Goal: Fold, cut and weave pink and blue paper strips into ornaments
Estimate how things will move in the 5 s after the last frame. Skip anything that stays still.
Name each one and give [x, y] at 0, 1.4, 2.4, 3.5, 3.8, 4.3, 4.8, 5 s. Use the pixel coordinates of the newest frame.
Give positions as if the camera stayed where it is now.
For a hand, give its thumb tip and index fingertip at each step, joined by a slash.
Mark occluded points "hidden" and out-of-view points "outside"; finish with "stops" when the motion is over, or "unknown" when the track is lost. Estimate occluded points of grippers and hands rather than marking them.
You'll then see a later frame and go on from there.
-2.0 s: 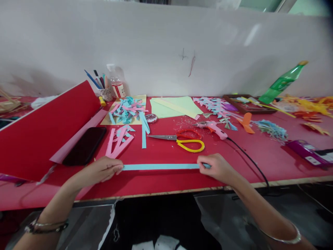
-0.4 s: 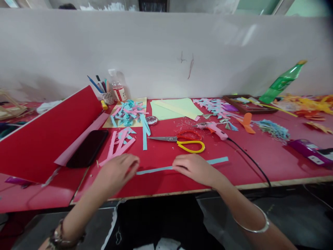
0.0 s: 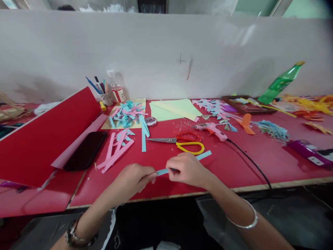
light blue paper strip: [166, 171] [166, 177] [171, 157] [154, 173] [152, 175] [151, 178] [155, 179] [156, 180]
left hand: [154, 174]/[149, 184] [157, 176]/[157, 179] [144, 150]/[148, 133] [162, 133]/[160, 136] [158, 135]/[160, 135] [158, 135]/[160, 132] [157, 132]/[159, 134] [156, 133]/[157, 136]
right hand: [173, 170]/[174, 175] [170, 173]/[169, 176] [176, 159]/[178, 172] [159, 128]/[161, 132] [159, 131]/[160, 136] [159, 131]/[159, 136] [158, 132]/[159, 137] [156, 133]/[158, 138]

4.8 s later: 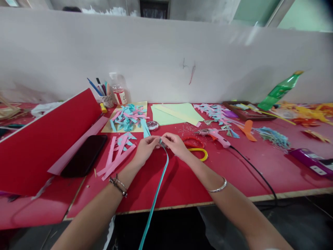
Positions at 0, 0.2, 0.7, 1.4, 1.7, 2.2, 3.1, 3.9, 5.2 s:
light blue paper strip: [159, 187] [159, 188] [154, 188] [152, 187] [152, 185] [152, 182] [152, 181] [158, 175] [158, 168]
left hand: [161, 138]/[162, 139] [160, 138]/[160, 142] [160, 137]/[161, 145] [159, 137]/[158, 147] [161, 137]/[161, 149] stops

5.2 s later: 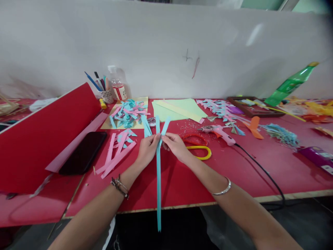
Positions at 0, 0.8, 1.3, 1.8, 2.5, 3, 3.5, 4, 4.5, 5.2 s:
light blue paper strip: [159, 167] [157, 160] [159, 156] [163, 153] [161, 147] [161, 145] [160, 144] [161, 142] [162, 140] [161, 138]

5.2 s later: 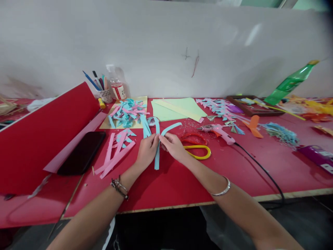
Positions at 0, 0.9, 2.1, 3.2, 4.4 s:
light blue paper strip: [160, 138] [162, 135] [163, 129] stops

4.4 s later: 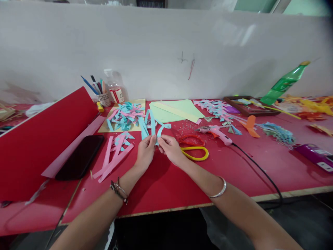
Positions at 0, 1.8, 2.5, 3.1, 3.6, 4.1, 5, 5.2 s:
light blue paper strip: [161, 129] [158, 132] [159, 131] [159, 132] [159, 131] [155, 134] [156, 135] [158, 141]
torn half of light blue paper strip: [152, 122] [80, 126] [85, 123] stops
left hand: [156, 135]/[155, 146] [63, 113]/[69, 114] [72, 170]/[67, 157] [73, 169]/[69, 156] [72, 168]/[61, 156] [63, 166]/[60, 155] [151, 142]/[154, 146] [151, 141]/[155, 145]
right hand: [158, 138]/[162, 148] [155, 142]/[160, 151] [156, 142]/[161, 150] [155, 143]/[159, 151] [156, 144]/[160, 152] [154, 148]/[159, 154] [162, 140]/[152, 132] [162, 140]/[155, 138]

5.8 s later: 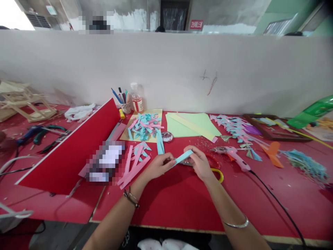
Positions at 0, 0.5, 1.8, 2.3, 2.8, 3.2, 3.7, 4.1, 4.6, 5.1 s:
light blue paper strip: [183, 156] [177, 158] [174, 161] [174, 158] [173, 157] [172, 156] [173, 157] [174, 157] [173, 155] [172, 145]
left hand: [176, 161]/[173, 165] [170, 160]/[167, 163] [173, 162]/[172, 163] [172, 159]/[173, 150] [171, 156]/[172, 146] [169, 152]/[168, 155] [169, 153]/[170, 154] [168, 152]/[169, 154] [162, 147]/[163, 151] [154, 142]/[155, 143]
right hand: [187, 153]/[186, 153] [187, 153]/[188, 158] [177, 161]/[180, 168] [178, 159]/[178, 167] [175, 161]/[173, 164] [175, 161]/[173, 165] [174, 163]/[170, 160] [174, 162]/[171, 156] [176, 160]/[173, 163] [189, 147]/[188, 154]

